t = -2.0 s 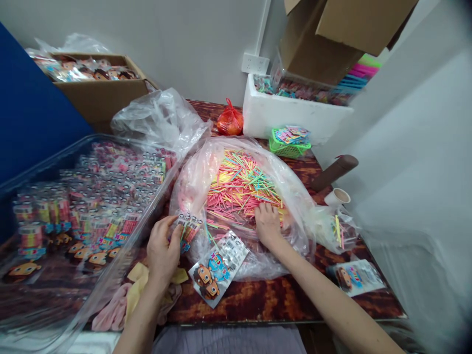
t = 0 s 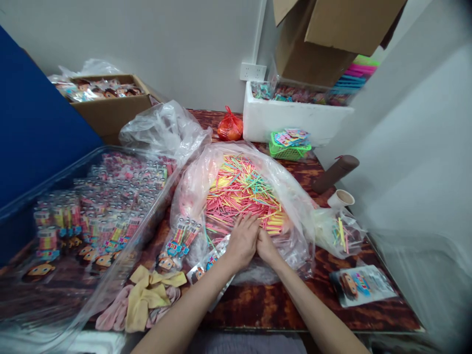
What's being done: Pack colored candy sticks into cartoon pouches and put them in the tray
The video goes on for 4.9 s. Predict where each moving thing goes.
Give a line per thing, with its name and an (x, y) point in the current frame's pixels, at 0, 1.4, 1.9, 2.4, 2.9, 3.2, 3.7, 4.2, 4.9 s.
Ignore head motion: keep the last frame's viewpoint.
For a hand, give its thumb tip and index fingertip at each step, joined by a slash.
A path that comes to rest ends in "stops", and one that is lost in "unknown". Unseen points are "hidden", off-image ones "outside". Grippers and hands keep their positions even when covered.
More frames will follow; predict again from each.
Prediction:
cartoon pouch: (211, 263) (223, 272) (216, 276) (212, 278) (202, 282) (198, 286) (182, 245) (182, 242) (184, 237)
bunch of colored candy sticks: hidden (250, 242) (253, 226) (235, 237) (214, 254) hidden hidden hidden hidden
left hand: (259, 230)/(266, 217) (216, 254)/(222, 242) (213, 254)/(219, 250) (215, 254)/(219, 253) (209, 253)/(213, 250) (207, 265)/(212, 258) (176, 231)/(172, 225) (179, 234)/(172, 221) (181, 231)/(177, 219)
right hand: (250, 231)/(242, 231) (249, 243)/(242, 245) (253, 220)/(249, 221) (234, 229)/(229, 231) (219, 251)/(215, 247) (207, 263)/(194, 260) (266, 225)/(266, 226) (264, 227)/(263, 228) (255, 215)/(255, 216)

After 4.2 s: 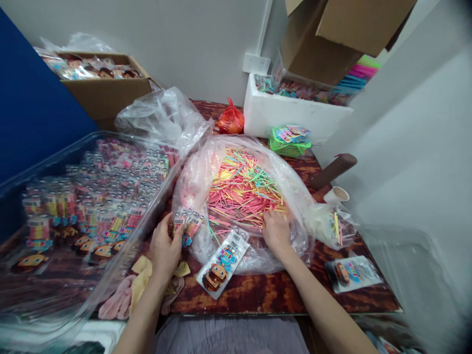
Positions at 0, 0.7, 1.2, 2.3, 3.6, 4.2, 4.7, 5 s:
cartoon pouch: (223, 263) (223, 263) (223, 263) hidden (210, 254) (213, 261) (211, 260) (203, 262)
bunch of colored candy sticks: hidden hidden (259, 207) (261, 223) (272, 217) (254, 207) (253, 208) (265, 207)
left hand: (182, 225)/(174, 212) (185, 222)/(179, 210) (184, 224)/(179, 211) (258, 236)/(260, 215) (210, 236)/(207, 239) (212, 241)/(212, 245) (208, 240)/(205, 247) (206, 242)/(207, 247)
right hand: (266, 220)/(264, 221) (257, 208)/(256, 209) (258, 208)/(255, 212) (256, 225)/(252, 224) (267, 221)/(265, 223) (254, 213)/(249, 213) (254, 213)/(249, 214) (259, 211)/(259, 214)

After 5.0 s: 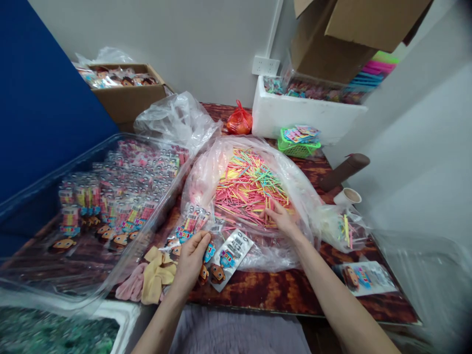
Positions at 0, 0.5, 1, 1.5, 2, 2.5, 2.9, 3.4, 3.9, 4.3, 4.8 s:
cartoon pouch: (208, 255) (220, 257) (222, 257) (219, 258) (219, 259) (220, 260) (220, 261) (222, 263) (219, 259) (213, 261) (190, 235)
bunch of colored candy sticks: (270, 206) (264, 223) (261, 229) (247, 233) (252, 216) (240, 213) (237, 211) (233, 224) (223, 233) hidden hidden
left hand: (211, 235)/(212, 240) (222, 239)/(220, 245) (223, 238)/(224, 237) (220, 235)/(221, 243) (217, 240)/(222, 240) (219, 240)/(219, 243) (219, 241)/(220, 252) (222, 241)/(221, 257) (215, 240)/(221, 232) (211, 239)/(217, 233) (187, 218)/(186, 222)
right hand: (263, 210)/(264, 212) (260, 223)/(258, 223) (258, 229)/(252, 229) (245, 234)/(236, 234) (250, 214)/(247, 215) (240, 208)/(238, 209) (239, 203)/(236, 206) (231, 218)/(228, 222) (226, 235)/(224, 218) (217, 244)/(209, 241) (235, 234)/(229, 233)

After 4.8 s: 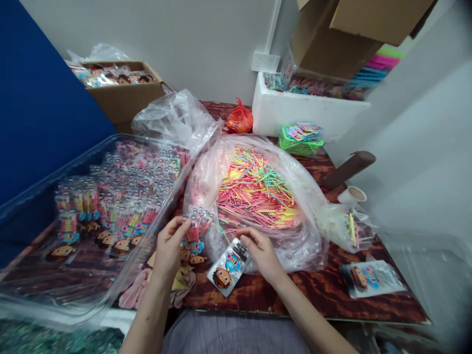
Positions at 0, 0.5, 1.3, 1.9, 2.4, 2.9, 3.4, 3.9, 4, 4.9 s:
cartoon pouch: (195, 238) (199, 231) (198, 227) (192, 236) stops
cartoon pouch: (229, 265) (229, 265) (229, 265) (229, 265) (238, 259) (245, 255) (238, 260) (235, 250) (236, 249) (237, 259)
bunch of colored candy sticks: hidden hidden hidden (270, 207) (277, 221) (271, 224) stops
left hand: (191, 222)/(191, 225) (196, 214)/(189, 204) (198, 222)/(198, 215) (218, 229)/(218, 220) (280, 227)/(281, 205) (240, 252)/(234, 240) (231, 239)/(231, 244) (230, 227)/(227, 226) (233, 227)/(230, 229) (237, 236)/(232, 243)
right hand: (242, 237)/(235, 236) (271, 213)/(265, 210) (265, 210)/(262, 209) (266, 211)/(269, 215) (266, 221)/(262, 213) (266, 226)/(262, 226) stops

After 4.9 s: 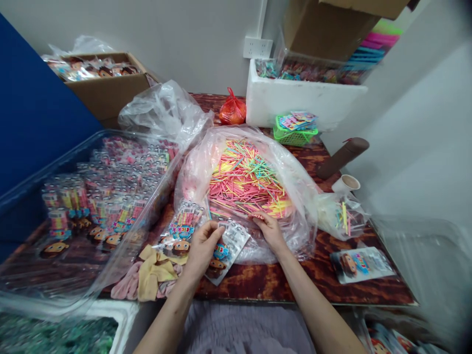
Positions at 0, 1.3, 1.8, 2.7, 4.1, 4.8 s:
cartoon pouch: (219, 250) (224, 254) (215, 254) (185, 234) (188, 231) (188, 231)
bunch of colored candy sticks: (258, 216) (243, 217) (219, 235) hidden hidden hidden
left hand: (224, 228)/(220, 235) (223, 237)/(228, 237) (217, 236)/(220, 230) (185, 226)/(184, 225) (176, 211)/(179, 213) (178, 211)/(181, 212)
right hand: (253, 218)/(250, 218) (240, 211)/(233, 215) (225, 233)/(220, 232) (235, 235)/(229, 229) (254, 212)/(256, 202) (256, 205)/(255, 204)

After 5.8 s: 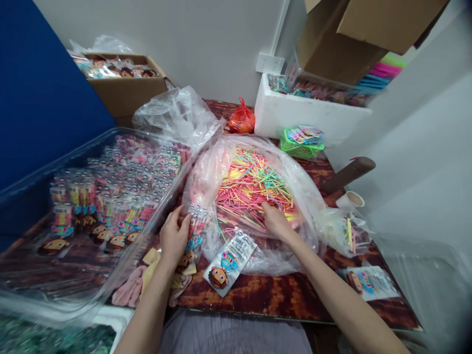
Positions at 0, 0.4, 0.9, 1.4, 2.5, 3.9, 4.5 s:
cartoon pouch: (195, 236) (184, 240) stops
cartoon pouch: (229, 262) (229, 262) (229, 262) (245, 254) (227, 255) (226, 258) (232, 262)
bunch of colored candy sticks: (262, 206) (270, 208) (270, 221) (268, 224) (267, 222) (265, 224) (265, 228)
left hand: (188, 215)/(185, 207) (217, 218)/(214, 203) (270, 231)/(269, 208) (238, 249)/(234, 235) (219, 233)/(216, 249) (223, 240)/(224, 243) (230, 245)/(232, 243)
right hand: (264, 214)/(259, 213) (263, 212)/(263, 213) (263, 222)/(257, 219) (265, 224)/(260, 225) (263, 221)/(258, 217) (263, 223)/(258, 222) (263, 227)/(257, 227)

